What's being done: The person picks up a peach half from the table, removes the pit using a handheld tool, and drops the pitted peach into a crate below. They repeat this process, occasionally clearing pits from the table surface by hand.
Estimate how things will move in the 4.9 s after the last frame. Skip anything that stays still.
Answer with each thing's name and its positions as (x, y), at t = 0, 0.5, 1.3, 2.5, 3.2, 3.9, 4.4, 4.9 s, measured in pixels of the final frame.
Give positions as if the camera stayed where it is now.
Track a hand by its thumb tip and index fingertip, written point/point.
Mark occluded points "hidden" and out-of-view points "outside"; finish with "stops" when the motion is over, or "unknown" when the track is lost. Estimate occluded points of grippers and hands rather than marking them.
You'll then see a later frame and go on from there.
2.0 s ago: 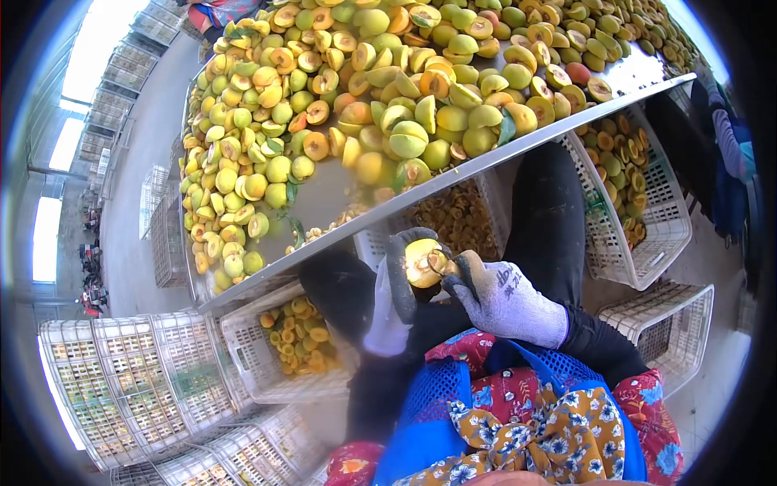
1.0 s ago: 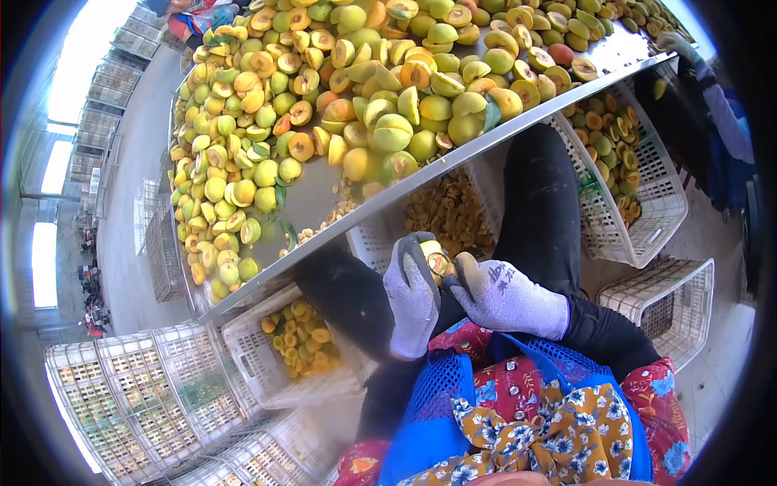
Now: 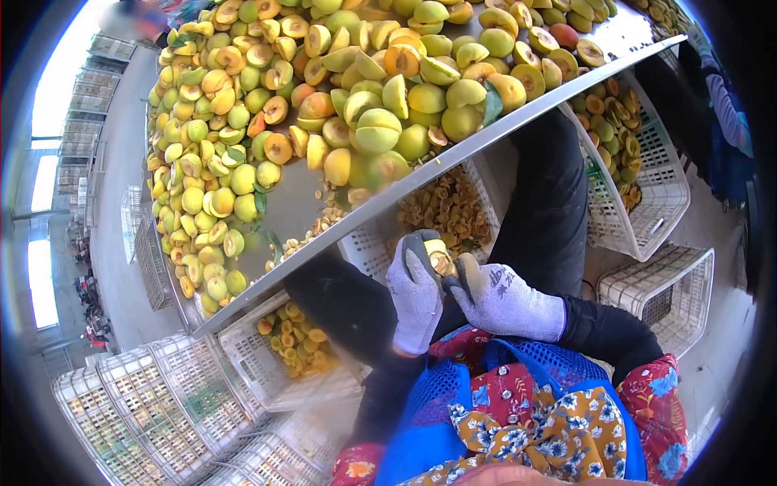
wooden-handled pitting tool: (456, 275) (489, 296) (479, 284) (481, 287) (463, 264) (493, 286) (483, 258) (458, 257)
yellow peach half: (437, 258) (448, 262) (399, 272) hidden hidden hidden hidden hidden
orange-yellow peach half: (339, 166) (339, 166) (339, 166) (321, 194) (435, 257) (455, 250) hidden hidden
golden peach half: (336, 132) (336, 132) (336, 132) (336, 132) (336, 132) (336, 132) (336, 132) (369, 223)
left hand: (409, 244)/(429, 239) (422, 247)/(446, 243) (377, 258)/(384, 249) (318, 190)/(312, 183) (404, 240)/(425, 232) (437, 233)/(455, 227) (285, 251)/(251, 245) (355, 217)/(366, 199)
right hand: (452, 292)/(465, 277) (468, 268)/(469, 299) (472, 297)/(473, 299) (497, 314)/(499, 286) (464, 286)/(480, 267) (478, 256)/(483, 292) (477, 237)/(468, 255) (461, 275)/(462, 260)

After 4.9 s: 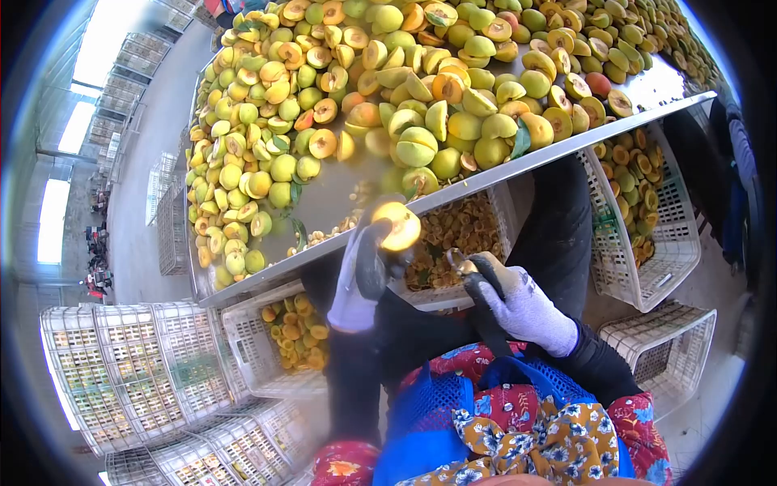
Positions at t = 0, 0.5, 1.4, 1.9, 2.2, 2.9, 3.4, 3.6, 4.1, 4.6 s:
wooden-handled pitting tool: (469, 269) (461, 288) (463, 291) (466, 299) (466, 301) (489, 327) (491, 316) (480, 316) (482, 289) (473, 307)
golden peach half: (396, 226) (432, 275) (446, 277) (447, 280) (451, 281) (460, 286) (465, 290) (455, 281) hidden hidden
left hand: (385, 217)/(397, 204) (413, 254)/(434, 250) (428, 266)/(437, 258) (433, 274)/(443, 264) (436, 281)/(446, 271) (452, 274)/(458, 272) (466, 285)/(472, 275) (442, 269)/(460, 266) (305, 198)/(287, 184) (342, 157)/(332, 141)
right hand: (469, 284)/(472, 272) (458, 308)/(474, 293) (460, 299)/(466, 305) (465, 309)/(466, 326) (464, 321)/(461, 321) (474, 315)/(467, 325) (479, 291)/(482, 317) (468, 291)/(467, 322) (475, 267)/(464, 291) (465, 288)/(458, 312)

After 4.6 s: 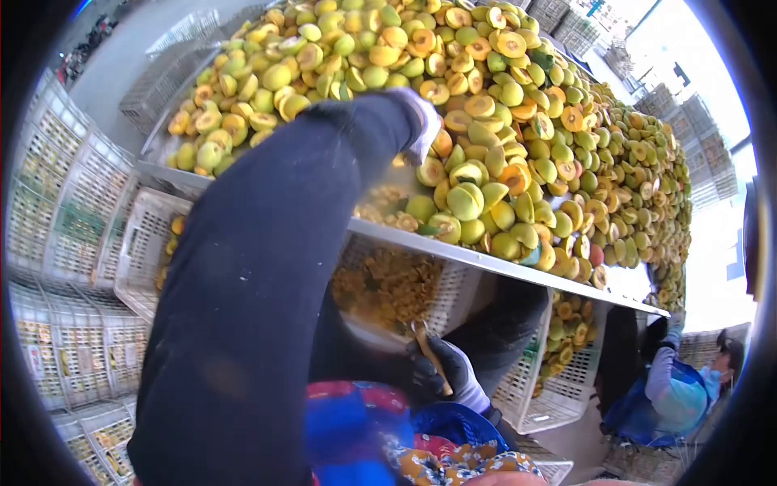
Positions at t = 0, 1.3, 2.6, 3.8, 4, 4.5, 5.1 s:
wooden-handled pitting tool: (431, 357) (433, 337) (469, 322) (423, 348) (422, 347) (458, 374) (473, 359)
yellow peach half: hidden (432, 317) (419, 305) (425, 327) (428, 324) (450, 336) (342, 269)
left hand: (413, 158)/(411, 138) (426, 292)/(434, 302) (412, 307)/(422, 279) (419, 302)/(427, 302) (421, 297)/(431, 303) (451, 316)/(455, 324) (336, 241)/(337, 240)
right hand: (433, 338)/(415, 355) (428, 344)/(426, 347) (458, 330)/(465, 331) (413, 361)/(426, 347) (413, 359)/(427, 344) (458, 350)/(453, 373) (477, 335)/(462, 360)

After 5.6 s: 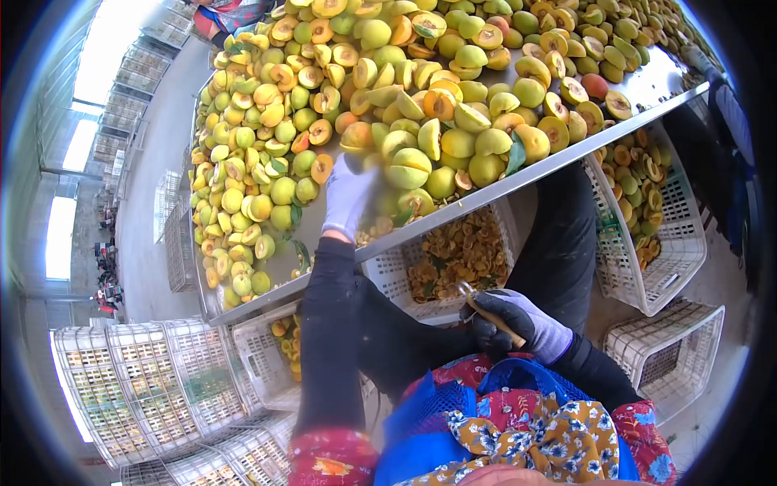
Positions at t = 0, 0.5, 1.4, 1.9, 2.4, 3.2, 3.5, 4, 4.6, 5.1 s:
wooden-handled pitting tool: (492, 316) (451, 311) (467, 316) (468, 318) (468, 315) (482, 344) (479, 338) (480, 305) (460, 266) (442, 287)
yellow-green peach half: (371, 163) (423, 293) (447, 305) (448, 303) (451, 303) (459, 310) (455, 298) hidden hidden hidden
green peach half: (412, 159) (412, 159) (412, 159) (412, 159) (412, 159) (412, 159) (412, 159) (412, 159) (391, 242) (424, 277)
left hand: (372, 162)/(358, 159) (385, 274)/(422, 265) (429, 292)/(447, 282) (435, 295)/(439, 280) (437, 285)/(452, 271) (434, 297)/(463, 292) (428, 280)/(454, 278) (313, 294)/(292, 283) (377, 234)/(391, 212) (391, 253)/(427, 255)
right hand: (482, 295)/(470, 317) (451, 331)/(460, 315) (464, 336)/(468, 327) (461, 338)/(465, 325) (462, 330)/(466, 321) (473, 318)/(471, 346) (471, 310)/(465, 341) (467, 287)/(452, 303) (454, 286)/(460, 267) (439, 309)/(456, 287)

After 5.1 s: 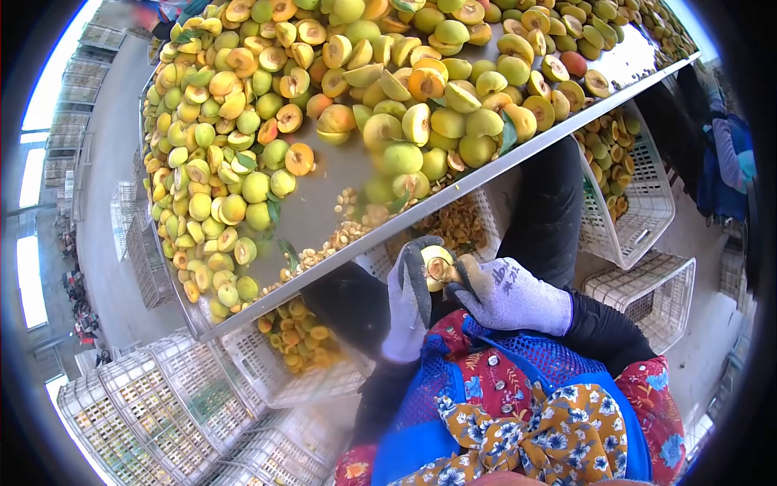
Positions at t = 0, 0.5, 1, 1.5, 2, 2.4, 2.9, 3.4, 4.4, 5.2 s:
wooden-handled pitting tool: (455, 275) (488, 300) (488, 294) (485, 279) (489, 278) (471, 261) (465, 273) (461, 273) (482, 287) (479, 257)
green peach half: (435, 266) (445, 268) (455, 266) hidden hidden hidden hidden hidden hidden hidden
green peach half: (380, 190) (380, 190) (380, 190) (380, 190) (371, 211) (437, 247) (430, 260) (444, 259) (459, 261) hidden
left hand: (403, 249)/(436, 245) (429, 252)/(447, 246) (439, 245)/(462, 250) (360, 216)/(328, 197) (377, 227)/(366, 204) (437, 275)/(415, 227) (412, 251)/(427, 237) (424, 243)/(444, 236) (448, 245)/(459, 243) (411, 172)/(405, 139)
right hand: (456, 296)/(468, 272) (465, 277)/(474, 309) (475, 271)/(482, 301) (473, 257)/(455, 279) (472, 257)/(464, 277) (472, 282)/(472, 271) (465, 292)/(473, 273) (458, 292)/(460, 273) (471, 274)/(471, 295) (481, 268)/(481, 271)

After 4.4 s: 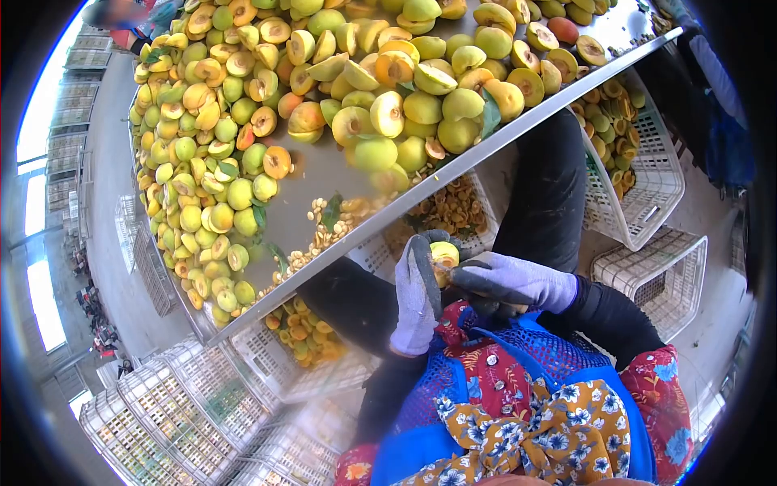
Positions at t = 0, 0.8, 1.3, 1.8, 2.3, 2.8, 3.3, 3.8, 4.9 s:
wooden-handled pitting tool: (467, 287) (463, 254) (442, 259) (447, 262) (451, 265) (452, 264) (459, 279) (485, 296) (466, 274)
green peach half: (374, 153) (379, 151) (407, 246) (416, 248) (422, 246) (424, 255) (429, 253) (449, 262) hidden
left hand: (427, 244)/(442, 239) (382, 167)/(371, 133) (365, 234)/(400, 217) (388, 241)/(404, 219) (425, 261)/(411, 228) (394, 246)/(418, 228) (407, 241)/(424, 227) (440, 247)/(456, 249) (347, 217)/(320, 202)
right hand: (452, 275)/(457, 295) (465, 266)/(468, 268) (444, 281)/(455, 259) (444, 286)/(455, 261) (450, 276)/(450, 292) (449, 284)/(465, 266) (449, 273)/(453, 299) (464, 273)/(472, 300) (455, 269)/(460, 289)

